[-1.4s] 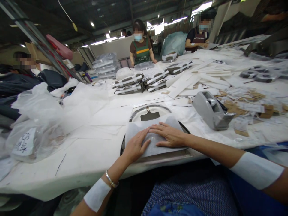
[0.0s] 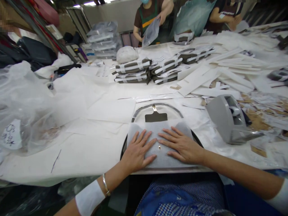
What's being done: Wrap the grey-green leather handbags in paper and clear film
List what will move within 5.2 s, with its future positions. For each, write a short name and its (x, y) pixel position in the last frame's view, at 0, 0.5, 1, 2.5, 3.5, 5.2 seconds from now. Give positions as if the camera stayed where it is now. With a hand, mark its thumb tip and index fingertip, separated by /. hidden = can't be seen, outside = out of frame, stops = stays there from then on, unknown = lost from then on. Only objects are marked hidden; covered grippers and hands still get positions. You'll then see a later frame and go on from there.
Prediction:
white wrapping paper sheet: (159, 144) (159, 141) (158, 136) (158, 138) (161, 146) hidden
left hand: (155, 156)/(157, 140) (151, 149)/(153, 137) (152, 133)/(149, 128) (152, 133)/(146, 135) (159, 159)/(162, 140) unknown
right hand: (168, 154)/(158, 141) (168, 154)/(161, 139) (166, 132)/(165, 127) (163, 128)/(166, 129) (165, 129)/(167, 129) unknown

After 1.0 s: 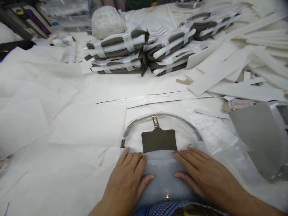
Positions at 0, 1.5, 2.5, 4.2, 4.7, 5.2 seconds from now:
grey-green leather handbag: (164, 175) (164, 178) (164, 176) hidden (171, 197) (165, 194)
white wrapping paper sheet: (165, 181) (165, 181) (169, 191) hidden (172, 207) (169, 208)
left hand: (155, 175)/(149, 159) (153, 165)/(144, 167) outside/(171, 185) unknown
right hand: (178, 172)/(173, 155) (171, 160)/(174, 156) (173, 160)/(176, 155) unknown

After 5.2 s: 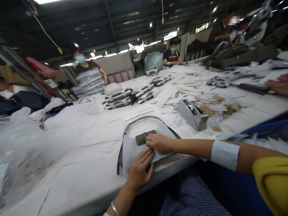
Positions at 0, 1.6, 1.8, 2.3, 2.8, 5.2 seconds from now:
white foam stick: hidden hidden outside (173, 174) hidden hidden
left hand: (152, 165)/(156, 152) (151, 162)/(156, 154) (151, 162)/(156, 152) (146, 160)/(155, 152) (147, 165)/(155, 152) (151, 162)/(155, 153)
right hand: (150, 148)/(149, 149) outside unknown

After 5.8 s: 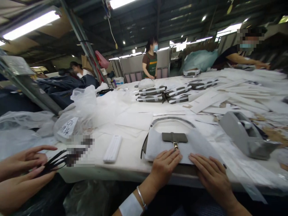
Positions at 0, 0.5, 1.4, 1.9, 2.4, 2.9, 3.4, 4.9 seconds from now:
right hand: (198, 166)/(190, 157) (197, 167)/(190, 157) (200, 167)/(190, 159) (165, 127)/(161, 122) (159, 131)/(156, 130) stops

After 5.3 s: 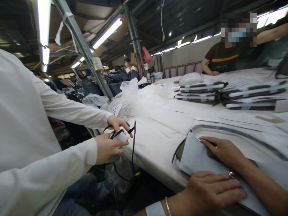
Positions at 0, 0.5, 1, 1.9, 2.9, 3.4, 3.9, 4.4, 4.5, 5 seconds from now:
left hand: (232, 198)/(243, 194) (233, 199)/(243, 194) (232, 198)/(243, 194) (234, 196)/(248, 193) (235, 197)/(248, 193) (233, 196)/(250, 194) (233, 196)/(249, 193) stops

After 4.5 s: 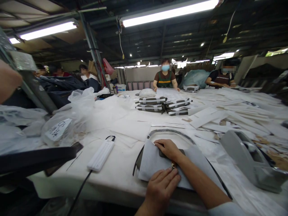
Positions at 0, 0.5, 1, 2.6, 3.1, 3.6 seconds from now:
left hand: (174, 184)/(181, 176) (174, 183)/(181, 176) (176, 182)/(181, 177) (169, 181)/(178, 175) (167, 183)/(179, 175) (170, 182)/(181, 176)

